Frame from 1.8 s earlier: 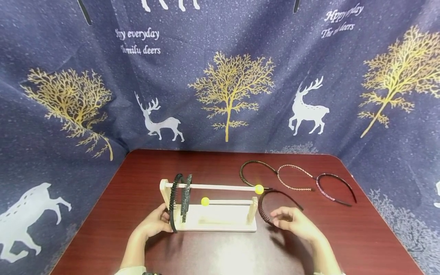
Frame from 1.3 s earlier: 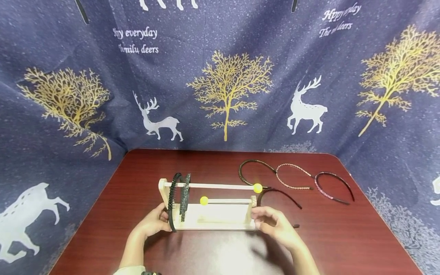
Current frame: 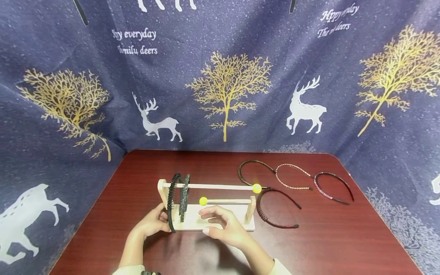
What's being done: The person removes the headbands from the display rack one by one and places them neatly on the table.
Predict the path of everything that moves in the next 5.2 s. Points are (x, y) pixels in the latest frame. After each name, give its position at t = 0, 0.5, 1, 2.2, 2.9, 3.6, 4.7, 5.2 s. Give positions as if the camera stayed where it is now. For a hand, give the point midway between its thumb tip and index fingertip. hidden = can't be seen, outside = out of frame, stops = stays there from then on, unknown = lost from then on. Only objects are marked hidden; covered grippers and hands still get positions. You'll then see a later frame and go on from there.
sparkly dark gray headband: (185, 192) (185, 192) (185, 192) (195, 182) (221, 178) (261, 166) (311, 177) (317, 183)
right hand: (202, 223) (192, 217) (187, 215) (195, 208) (219, 207) (254, 195) (302, 195) (315, 200)

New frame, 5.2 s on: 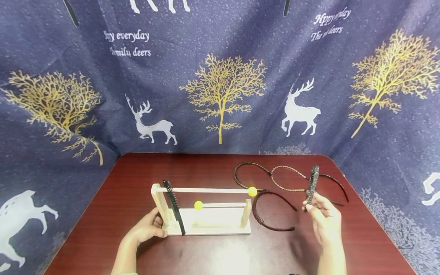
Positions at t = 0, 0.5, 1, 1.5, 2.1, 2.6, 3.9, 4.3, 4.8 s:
sparkly dark gray headband: (313, 185) (316, 194) (309, 201) (306, 210) (307, 208) (303, 203) (298, 201) (297, 198) (296, 198)
right hand: (310, 202) (316, 209) (314, 220) (314, 227) (312, 229) (303, 222) (302, 222) stops

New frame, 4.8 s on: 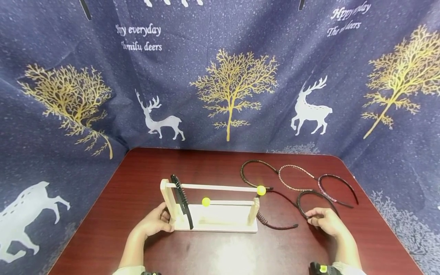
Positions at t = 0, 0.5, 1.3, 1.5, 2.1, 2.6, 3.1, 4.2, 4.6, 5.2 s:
black braided toothed headband: (182, 198) (182, 198) (182, 198) (182, 198) (182, 198) (182, 198) (182, 198) (185, 197) (186, 185) (217, 176)
right hand: (307, 220) (305, 212) (280, 212) (274, 215) (253, 220) (228, 215) (205, 216) (187, 220) (194, 216) (220, 208)

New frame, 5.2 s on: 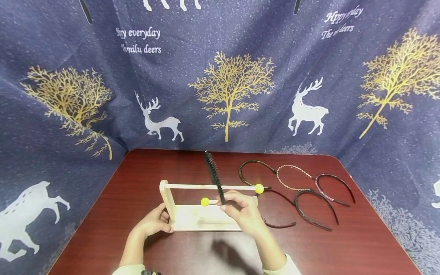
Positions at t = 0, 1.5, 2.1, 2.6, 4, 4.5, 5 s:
black braided toothed headband: (215, 176) (294, 171) (318, 184) (337, 196) (354, 211) (353, 213) (352, 215)
right hand: (219, 206) (286, 196) (310, 207) (328, 217) (350, 232) unknown

